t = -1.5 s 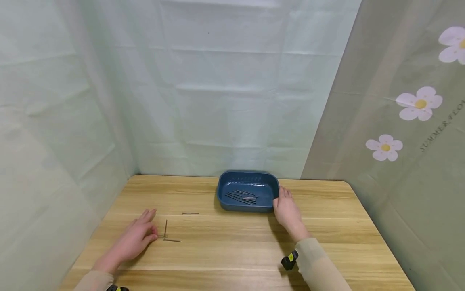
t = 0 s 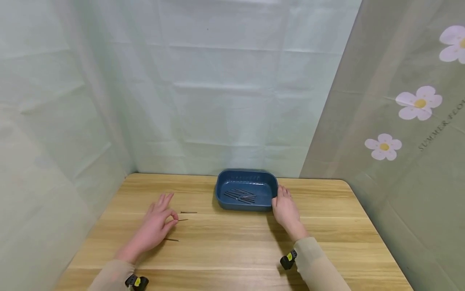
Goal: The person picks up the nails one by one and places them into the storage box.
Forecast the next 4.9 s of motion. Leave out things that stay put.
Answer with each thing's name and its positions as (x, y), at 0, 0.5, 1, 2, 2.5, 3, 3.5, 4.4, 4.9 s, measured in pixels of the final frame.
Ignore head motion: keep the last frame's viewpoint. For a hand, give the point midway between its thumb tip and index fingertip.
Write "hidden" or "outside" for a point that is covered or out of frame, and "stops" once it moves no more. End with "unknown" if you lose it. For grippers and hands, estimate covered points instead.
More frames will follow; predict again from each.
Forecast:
dark metal nail: (180, 220) (202, 214) (231, 207) (239, 197) hidden hidden hidden hidden hidden
left hand: (168, 223) (192, 218) (221, 210) (224, 197) (218, 198) (219, 197) (222, 195) (216, 192) (208, 195)

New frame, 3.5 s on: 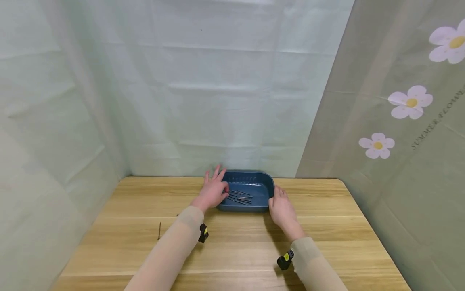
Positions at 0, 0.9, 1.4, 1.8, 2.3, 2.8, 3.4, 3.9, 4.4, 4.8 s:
dark metal nail: (160, 230) (160, 230) (160, 230) (160, 230) (160, 230) (160, 229) (158, 229) (160, 228) (170, 221) (190, 213)
left hand: (219, 196) (213, 193) (205, 197) (184, 207) (152, 223) (149, 235) (144, 238) (146, 237) (159, 228) (175, 222)

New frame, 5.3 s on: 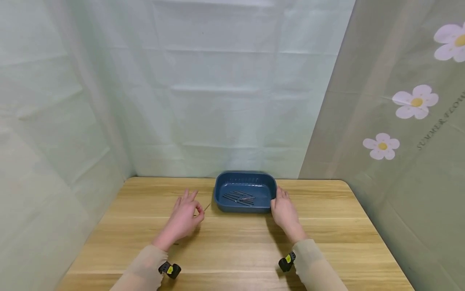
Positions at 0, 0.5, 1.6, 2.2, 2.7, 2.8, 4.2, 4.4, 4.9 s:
dark metal nail: (206, 209) (221, 198) hidden hidden hidden hidden hidden hidden hidden
left hand: (192, 216) (208, 204) (218, 200) (217, 199) (220, 196) (220, 195) (208, 198) (202, 199) (181, 210)

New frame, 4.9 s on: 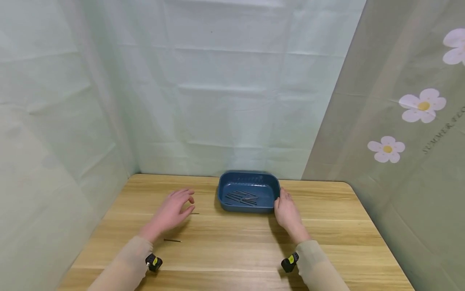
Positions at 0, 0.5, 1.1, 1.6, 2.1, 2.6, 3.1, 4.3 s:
dark metal nail: (172, 240) (172, 240) (175, 239) (175, 239) (176, 239) (176, 238) (175, 238) (189, 225)
left hand: (185, 208) (171, 226) (164, 241) (163, 240) (163, 240) (163, 241) (163, 240) (178, 227)

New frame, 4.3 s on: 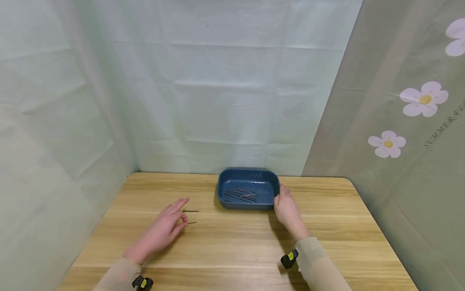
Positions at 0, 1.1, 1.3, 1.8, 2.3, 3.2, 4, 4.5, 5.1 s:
dark metal nail: (189, 223) (224, 210) (231, 206) (245, 196) (260, 194) hidden hidden hidden (263, 204)
left hand: (178, 225) (213, 213) (218, 208) (232, 198) (250, 196) (261, 197) (260, 192) (254, 189) (228, 197)

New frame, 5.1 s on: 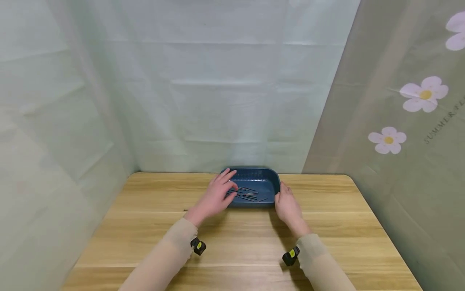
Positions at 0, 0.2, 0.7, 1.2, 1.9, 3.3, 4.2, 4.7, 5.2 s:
dark metal nail: (186, 210) (186, 210) (186, 210) (186, 210) (192, 212) (191, 213) (191, 213) (192, 212) (207, 200)
left hand: (228, 194) (211, 199) (174, 212) (177, 215) (182, 214) (181, 215) (180, 215) (181, 214) (196, 202)

